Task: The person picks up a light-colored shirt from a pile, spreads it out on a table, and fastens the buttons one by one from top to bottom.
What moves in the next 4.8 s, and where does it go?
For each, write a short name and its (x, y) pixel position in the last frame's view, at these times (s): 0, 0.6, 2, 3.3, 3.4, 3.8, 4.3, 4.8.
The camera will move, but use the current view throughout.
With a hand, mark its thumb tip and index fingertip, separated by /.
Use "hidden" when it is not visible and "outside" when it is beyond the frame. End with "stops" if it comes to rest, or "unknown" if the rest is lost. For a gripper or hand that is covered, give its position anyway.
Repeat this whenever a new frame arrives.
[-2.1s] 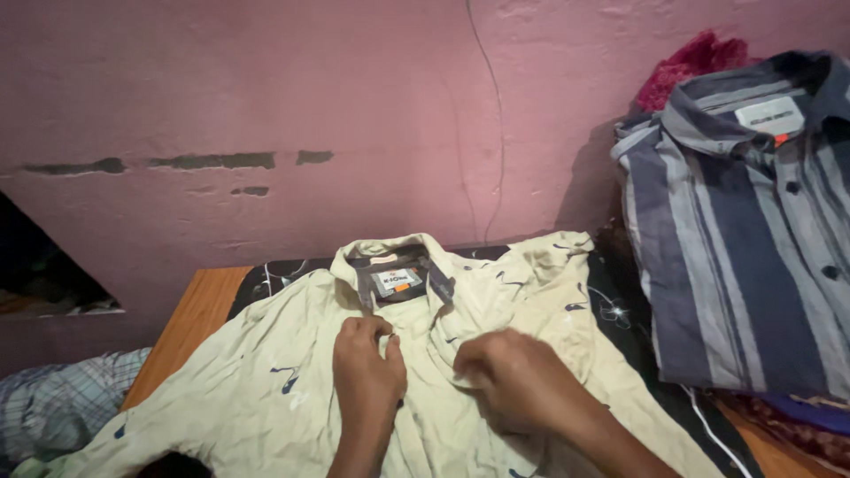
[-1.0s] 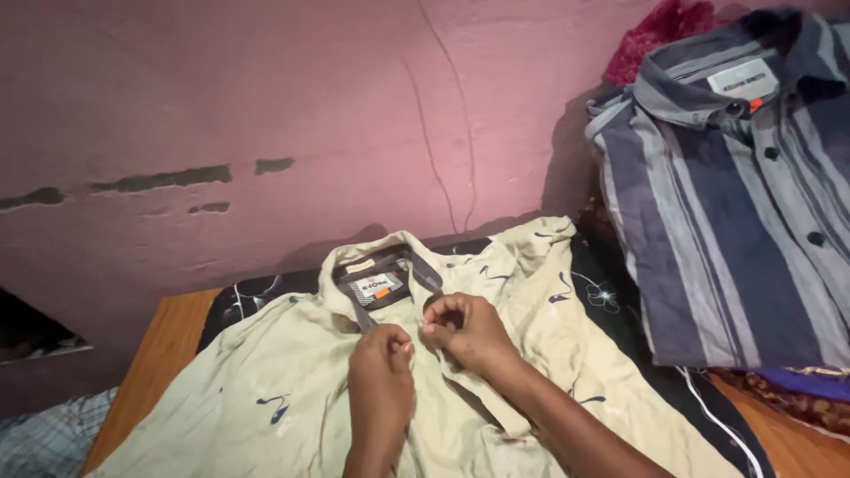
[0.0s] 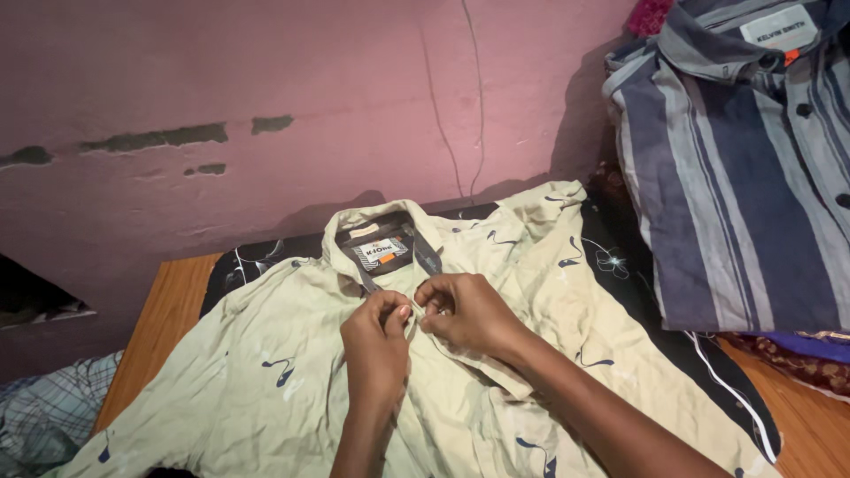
left hand: (403, 305)/(409, 307) (412, 314)/(410, 312) (404, 308)/(404, 304) (412, 307)/(410, 309) (418, 307)/(410, 311) (409, 310)/(405, 310) (405, 315)/(382, 296) (400, 310)/(373, 302)
right hand: (423, 325)/(420, 310) (429, 305)/(427, 301) (417, 308)/(420, 308) (422, 307)/(418, 309) (423, 309)/(417, 312) (420, 316)/(419, 313) (414, 321)/(419, 315) (412, 320)/(415, 310)

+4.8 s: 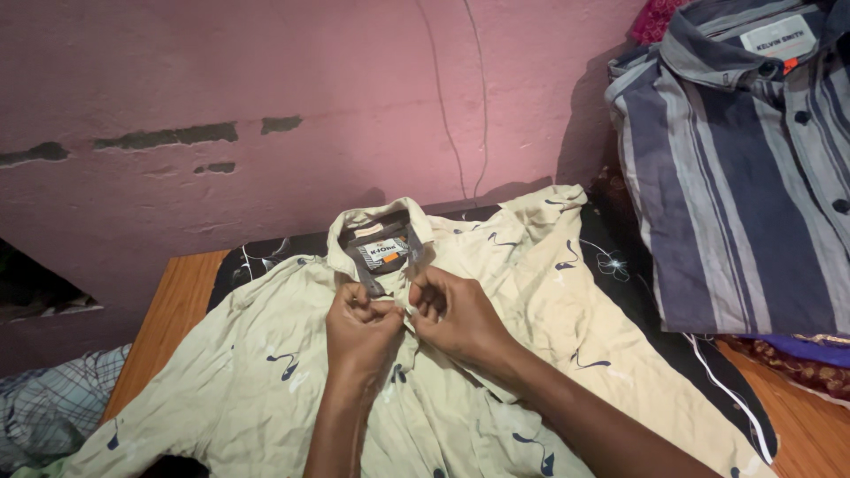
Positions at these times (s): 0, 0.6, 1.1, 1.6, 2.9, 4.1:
cream patterned button-up shirt: (428, 425) (426, 427) (426, 424) (427, 427) (420, 389) (418, 394)
left hand: (401, 308)/(374, 299) (405, 307)/(385, 298) (406, 312)/(386, 298) (403, 309)/(376, 303) (376, 294)/(361, 287) (288, 253)/(308, 254)
right hand: (413, 317)/(416, 307) (415, 310)/(420, 307) (415, 312)/(420, 307) (414, 308)/(415, 306) (438, 293)/(429, 291) (485, 218)/(476, 217)

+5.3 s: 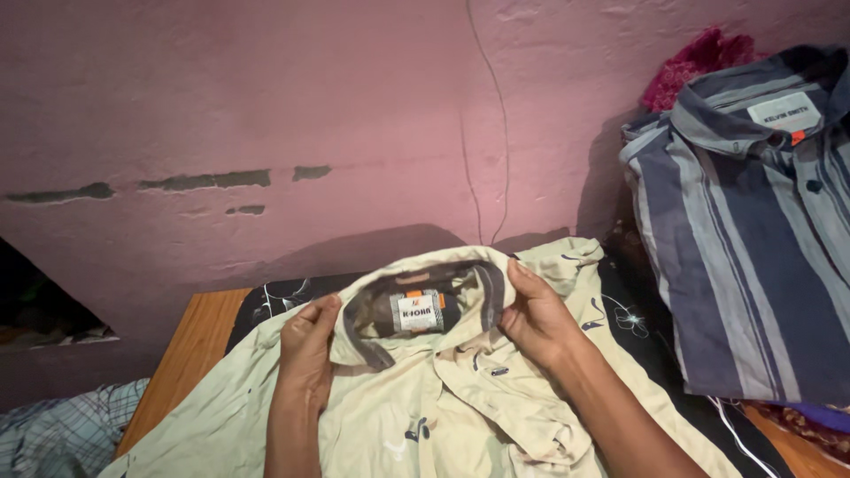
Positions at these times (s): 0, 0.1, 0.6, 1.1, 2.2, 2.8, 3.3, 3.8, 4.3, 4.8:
cream patterned button-up shirt: (432, 445) (433, 448) (435, 452) (437, 463) (437, 471) outside outside outside outside outside
left hand: (334, 299)/(344, 296) (341, 302)/(337, 287) (406, 329)/(382, 275) (332, 395)/(295, 359) (342, 369)/(310, 332) outside/(446, 440) outside/(437, 442) outside outside outside/(459, 477)
right hand: (513, 258)/(491, 258) (498, 266)/(479, 262) (445, 324)/(442, 293) (450, 325)/(450, 301) (474, 341)/(466, 321) outside outside outside outside outside/(504, 469)

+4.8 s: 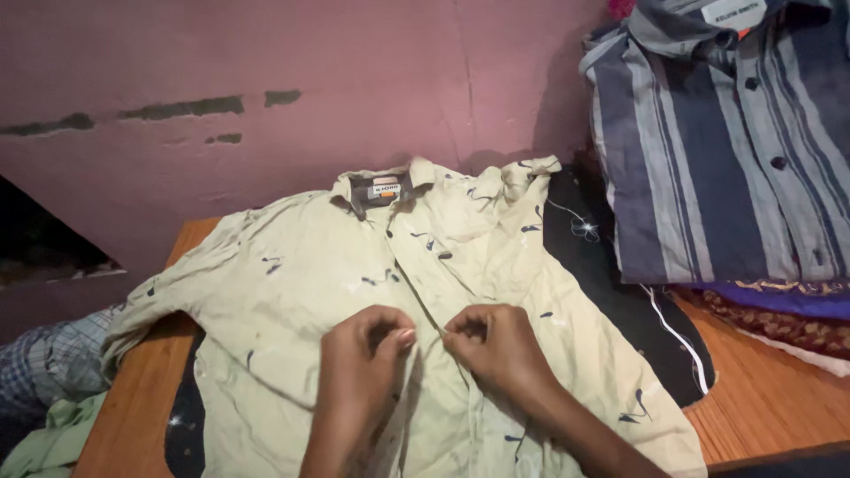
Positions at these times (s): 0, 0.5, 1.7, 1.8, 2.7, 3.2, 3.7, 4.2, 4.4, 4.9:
cream patterned button-up shirt: (422, 345) (424, 343) (427, 343) (427, 341) (428, 348) (425, 348) (424, 348) (419, 348) (414, 343) (400, 347)
left hand: (403, 332)/(404, 332) (425, 339)/(431, 335) (427, 343)/(425, 336) (427, 344)/(425, 336) (431, 345)/(429, 343) (431, 351)/(424, 351) (421, 354)/(400, 338) (410, 351)/(383, 338) (409, 351)/(382, 341) (396, 348)/(374, 340)
right hand: (449, 342)/(450, 337) (453, 337)/(450, 337) (440, 345)/(444, 341) (442, 347)/(446, 340) (438, 366)/(440, 353) (442, 358)/(443, 352) (435, 357)/(443, 354) (422, 356)/(428, 350) (420, 357)/(426, 352) (406, 350)/(416, 344)

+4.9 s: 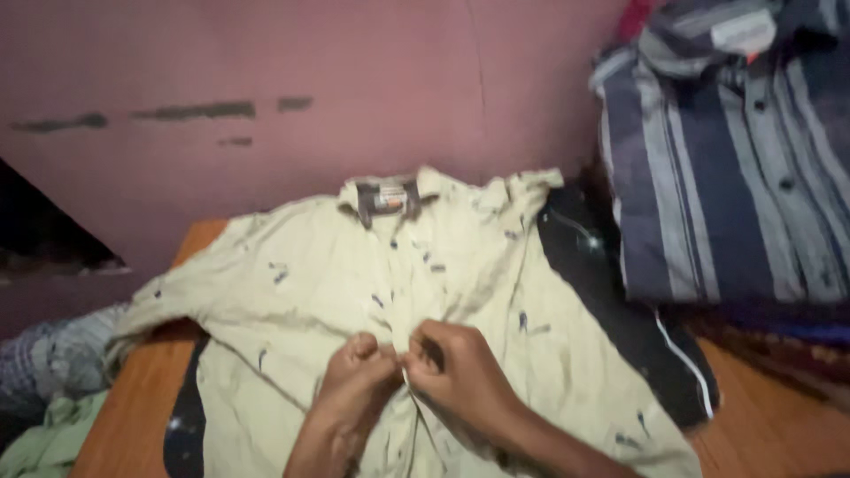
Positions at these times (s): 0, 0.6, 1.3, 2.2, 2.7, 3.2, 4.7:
cream patterned button-up shirt: (402, 358) (410, 354) (412, 351) (409, 280) (415, 283) (424, 304) (428, 315)
left hand: (398, 359)/(377, 350) (406, 361)/(381, 344) (409, 356)/(384, 340) (349, 238)/(328, 212) (343, 227)/(333, 210) (391, 391)/(371, 370) (269, 429)/(247, 433)
right hand: (409, 361)/(419, 356) (419, 362)/(431, 352) (420, 356)/(429, 357) (450, 210)/(452, 185) (456, 222)/(460, 218) (463, 328)/(454, 292) (543, 384)/(540, 353)

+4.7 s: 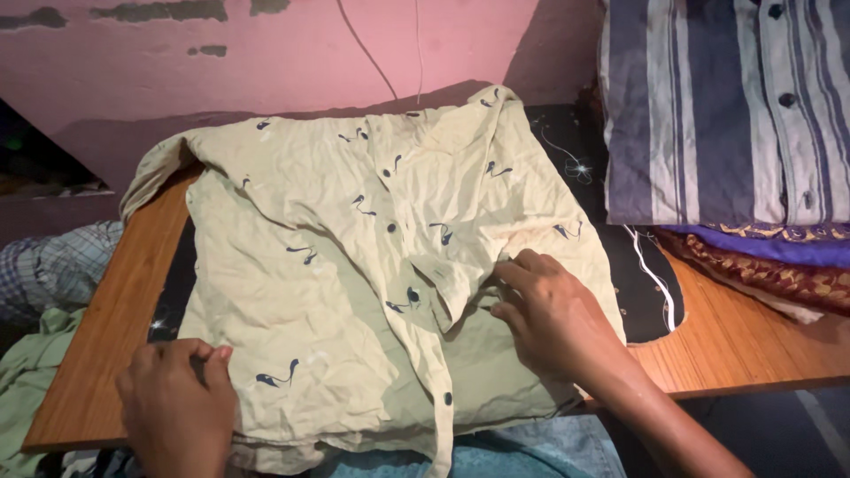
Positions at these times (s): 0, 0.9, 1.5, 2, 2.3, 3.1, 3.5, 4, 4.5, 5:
left hand: (226, 349)/(204, 353) (226, 351)/(201, 360) (186, 358)/(179, 363) (149, 349)/(121, 336) (342, 320)/(335, 305) (383, 311)/(380, 293) (382, 306)/(370, 302) (383, 297)/(381, 285) (390, 300)/(389, 302) (392, 297)/(395, 298)
right hand: (498, 307)/(498, 277) (480, 308)/(484, 284) (489, 294)/(476, 275) (500, 292)/(480, 275) (486, 428)/(468, 416) (446, 331)/(435, 327) (440, 361)/(477, 349) (449, 303)/(440, 271) (403, 296)/(406, 291) (401, 301)/(409, 296)

